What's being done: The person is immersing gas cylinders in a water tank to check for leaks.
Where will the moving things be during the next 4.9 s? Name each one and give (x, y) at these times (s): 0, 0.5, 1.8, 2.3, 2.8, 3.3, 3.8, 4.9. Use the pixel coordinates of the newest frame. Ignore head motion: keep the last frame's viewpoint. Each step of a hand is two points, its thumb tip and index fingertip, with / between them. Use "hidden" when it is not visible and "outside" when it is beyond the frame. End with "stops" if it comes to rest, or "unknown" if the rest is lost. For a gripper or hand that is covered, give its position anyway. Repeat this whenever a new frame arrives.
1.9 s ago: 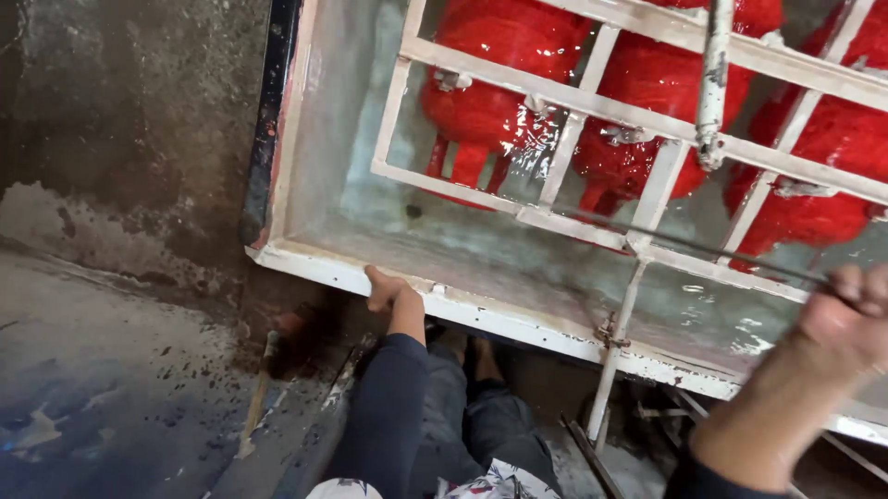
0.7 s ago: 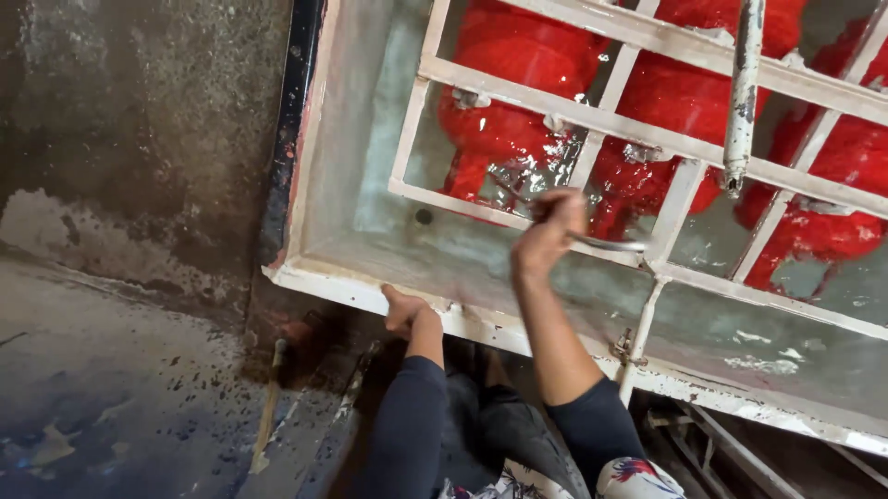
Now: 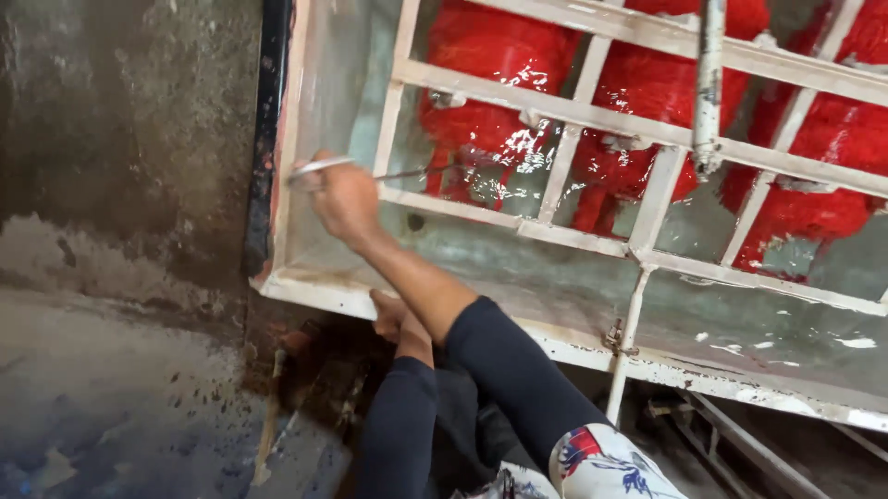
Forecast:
hooked metal rod: (364, 177) (450, 236) (722, 409) (736, 414) (719, 388) (764, 405) (819, 454) (852, 295)
red gas cylinder: (497, 72) (505, 84) (522, 51) stops
red gas cylinder: (826, 136) (826, 136) (826, 136) (826, 136) (826, 136) (826, 136) (826, 136) (853, 167)
left hand: (372, 288)/(398, 304) (376, 288)/(399, 303) (363, 296)/(392, 301) (376, 341)/(371, 327) (362, 310)/(389, 307) (369, 282)/(404, 298) (368, 271)/(389, 291) (507, 312)/(517, 330)
right hand: (307, 170)/(324, 177) (415, 262)/(416, 256) outside outside outside outside outside outside/(849, 271)

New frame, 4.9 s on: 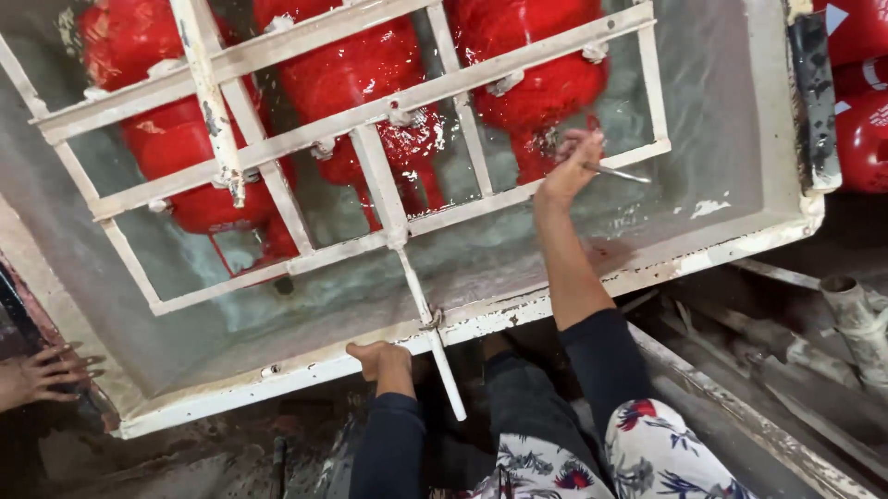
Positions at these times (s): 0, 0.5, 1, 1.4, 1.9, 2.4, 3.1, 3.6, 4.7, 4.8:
hooked metal rod: (583, 159) (445, 191) (705, 177) (762, 130) (682, 132) (440, 218) (658, 155) (491, 187) (616, 242) (611, 246)
red gas cylinder: (534, 35) (527, 31) (524, 27) (527, 26) (524, 32) (521, 27) (524, 30) (522, 33) (515, 34) (493, 14)
right hand: (598, 136)/(571, 137) (440, 181)/(445, 184) (726, 148)/(714, 160) outside/(829, 111) (725, 95)/(688, 109) (422, 215)/(442, 222) (717, 125)/(672, 134) (478, 186)/(483, 190) (712, 234)/(658, 251) (738, 263)/(679, 272)

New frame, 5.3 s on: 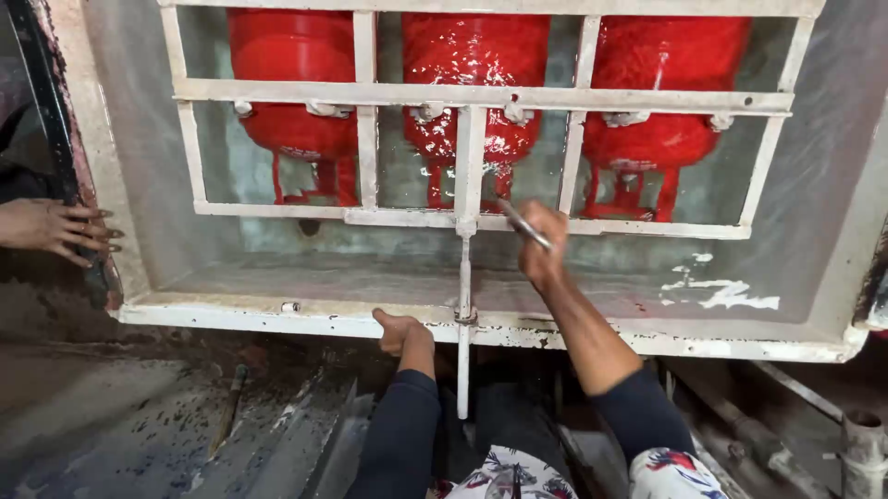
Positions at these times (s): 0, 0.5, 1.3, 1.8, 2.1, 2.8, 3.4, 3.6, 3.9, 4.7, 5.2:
hooked metal rod: (520, 222) (601, 210) (483, 232) (372, 207) (471, 220) (372, 209) (396, 231) (464, 241) (647, 263) (589, 183) (493, 215)
red gas cylinder: (475, 58) (479, 58) (457, 40) (477, 50) (469, 40) (467, 34) (456, 25) (454, 36) (442, 43) (472, 38) (469, 38)
right hand: (543, 223)/(524, 226) (678, 191)/(638, 193) (470, 244)/(469, 242) (336, 217)/(350, 220) (468, 215)/(469, 229) (351, 218)/(358, 218) (377, 228)/(404, 239) (471, 235)/(474, 243) (862, 349)/(827, 352) (633, 173)/(601, 186) (497, 216)/(503, 228)

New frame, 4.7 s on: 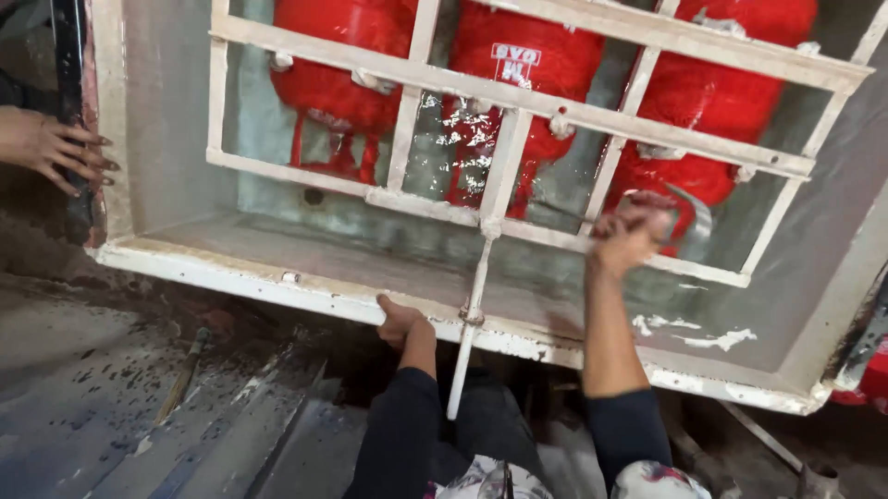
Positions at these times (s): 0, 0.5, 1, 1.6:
hooked metal rod: (617, 225) (525, 235) (632, 264) (647, 301)
right hand: (662, 224)/(628, 230) (531, 237)/(531, 249) (699, 264)/(669, 259) (737, 323)/(685, 311)

